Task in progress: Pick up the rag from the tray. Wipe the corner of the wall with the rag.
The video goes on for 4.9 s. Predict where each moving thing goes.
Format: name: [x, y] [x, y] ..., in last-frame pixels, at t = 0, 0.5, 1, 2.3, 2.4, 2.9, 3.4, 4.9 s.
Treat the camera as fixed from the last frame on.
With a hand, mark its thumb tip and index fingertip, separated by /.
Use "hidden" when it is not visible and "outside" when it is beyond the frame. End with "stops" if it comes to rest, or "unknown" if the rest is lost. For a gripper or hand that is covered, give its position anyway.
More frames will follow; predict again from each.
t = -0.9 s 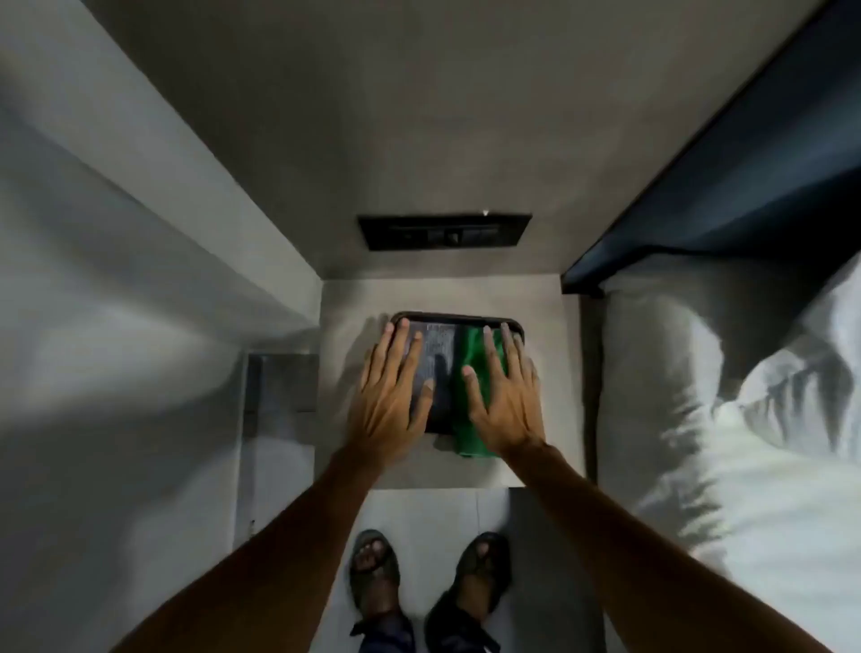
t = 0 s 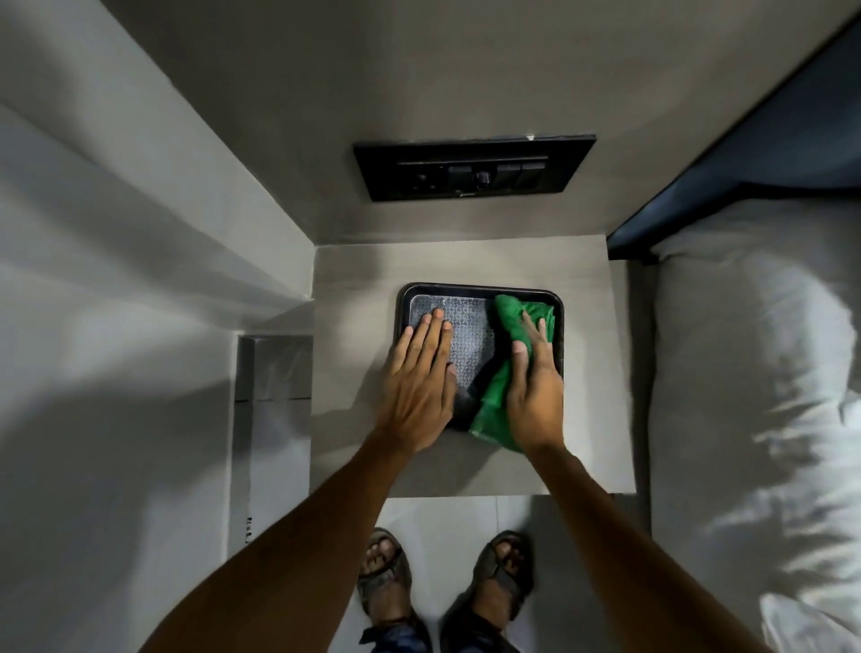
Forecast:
green rag: [513, 369] [421, 461] [325, 558] [277, 545] [275, 546] [271, 569] stops

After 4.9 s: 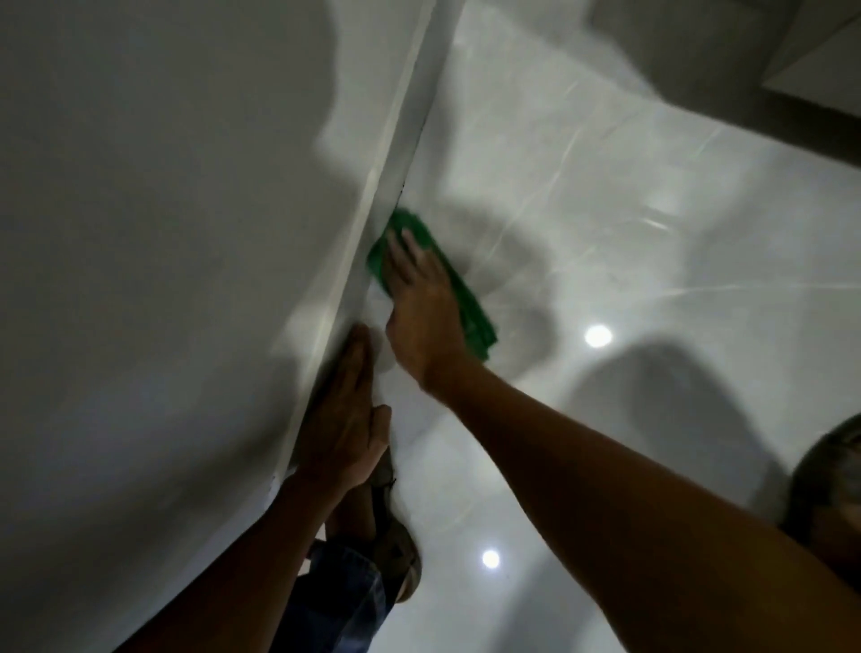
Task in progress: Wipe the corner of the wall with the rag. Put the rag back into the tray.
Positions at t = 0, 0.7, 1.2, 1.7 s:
green rag: [433, 280] [691, 383] hidden hidden
left hand: [379, 401]/[359, 342] [377, 388]/[354, 262] unknown
right hand: [406, 298]/[386, 246] [709, 309]/[611, 301] unknown

